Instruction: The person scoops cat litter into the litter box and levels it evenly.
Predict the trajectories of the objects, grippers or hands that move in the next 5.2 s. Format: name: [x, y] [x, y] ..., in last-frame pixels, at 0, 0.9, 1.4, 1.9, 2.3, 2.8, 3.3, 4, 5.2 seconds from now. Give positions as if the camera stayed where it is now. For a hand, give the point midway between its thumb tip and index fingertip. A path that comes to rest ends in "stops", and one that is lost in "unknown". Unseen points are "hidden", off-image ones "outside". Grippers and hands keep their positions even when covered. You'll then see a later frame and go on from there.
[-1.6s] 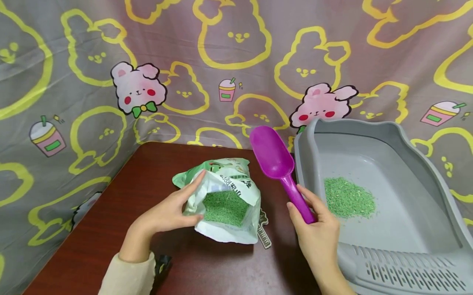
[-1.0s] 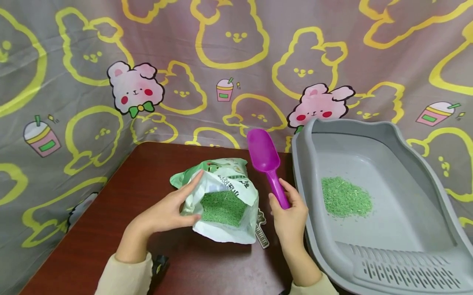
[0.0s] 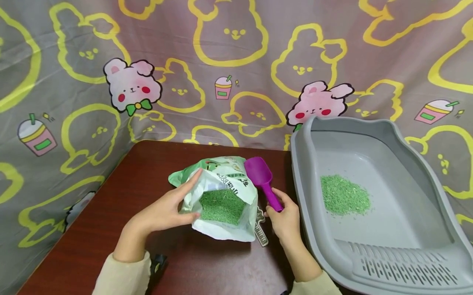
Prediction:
purple plastic scoop: [263, 183] [264, 188] [264, 187] [262, 187] [259, 201] stops
green and white cat litter bag: [218, 197] [218, 196] [218, 196] [218, 196] [217, 196] [217, 197] [218, 198] [217, 198] [212, 189]
left hand: [200, 191] [200, 192] [200, 192] [198, 193] [196, 194] [193, 198] [184, 216] [183, 221] [154, 209]
right hand: [270, 199] [273, 209] [274, 211] [273, 209] [271, 210] [262, 207] [253, 205] [254, 206] unknown

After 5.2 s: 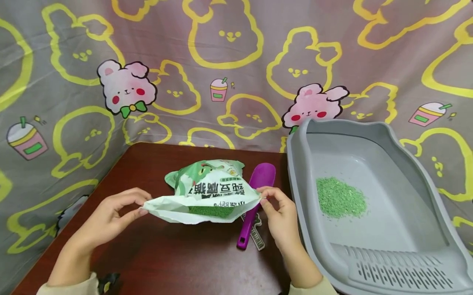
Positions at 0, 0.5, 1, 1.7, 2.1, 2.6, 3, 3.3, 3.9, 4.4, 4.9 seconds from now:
left hand: [147, 213] [142, 211] [147, 215] [157, 220] [147, 227] [151, 227] [152, 224] [152, 221] [151, 224] [152, 222] [154, 219]

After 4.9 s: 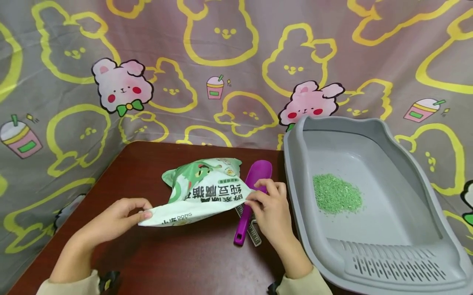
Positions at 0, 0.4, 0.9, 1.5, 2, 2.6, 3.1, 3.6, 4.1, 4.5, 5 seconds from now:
left hand: [151, 218] [173, 211] [209, 215] [207, 213] [207, 212] [193, 216] [180, 217] [171, 210] [173, 210] [212, 204] [211, 207]
right hand: [246, 202] [247, 201] [248, 199] [247, 200] [230, 207] [232, 205] [224, 205] [234, 203] [242, 201] stops

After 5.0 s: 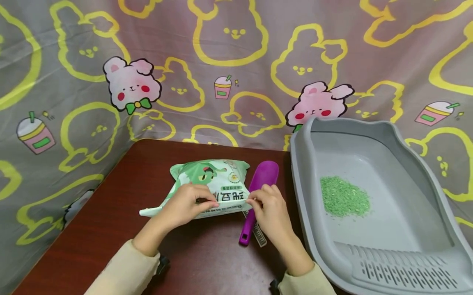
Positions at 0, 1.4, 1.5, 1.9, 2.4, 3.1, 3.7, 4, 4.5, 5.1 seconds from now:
bag sealing clip: [258, 233] [258, 233] [254, 228] [253, 230] [261, 231] [262, 217] [263, 218] [266, 217] [273, 203] [252, 202]
left hand: [218, 207] [198, 204] [199, 204] [199, 205] [200, 205] [199, 204] [200, 204] [200, 204] [199, 204] [194, 206]
right hand: [247, 201] [257, 215] [257, 216] [257, 219] [263, 221] [265, 221] [268, 221] [273, 224] [285, 205] [269, 211]

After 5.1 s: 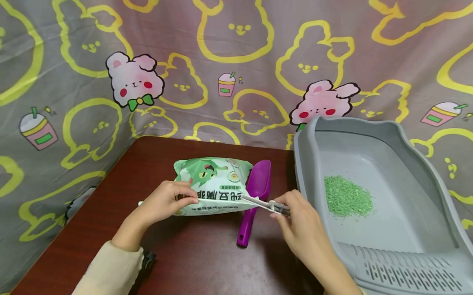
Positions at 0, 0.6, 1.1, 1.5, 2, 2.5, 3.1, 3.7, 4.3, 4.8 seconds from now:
bag sealing clip: [265, 205] [262, 209] [256, 209] [251, 206] [240, 205] [234, 204] [228, 204] [225, 204] [222, 204] [215, 205]
left hand: [197, 204] [193, 205] [191, 205] [192, 205] [191, 205] [192, 205] [192, 206] [183, 208] stops
right hand: [273, 211] [276, 216] [266, 214] [260, 208] [252, 206] [243, 206] [232, 205] [235, 205] [231, 205] [225, 204]

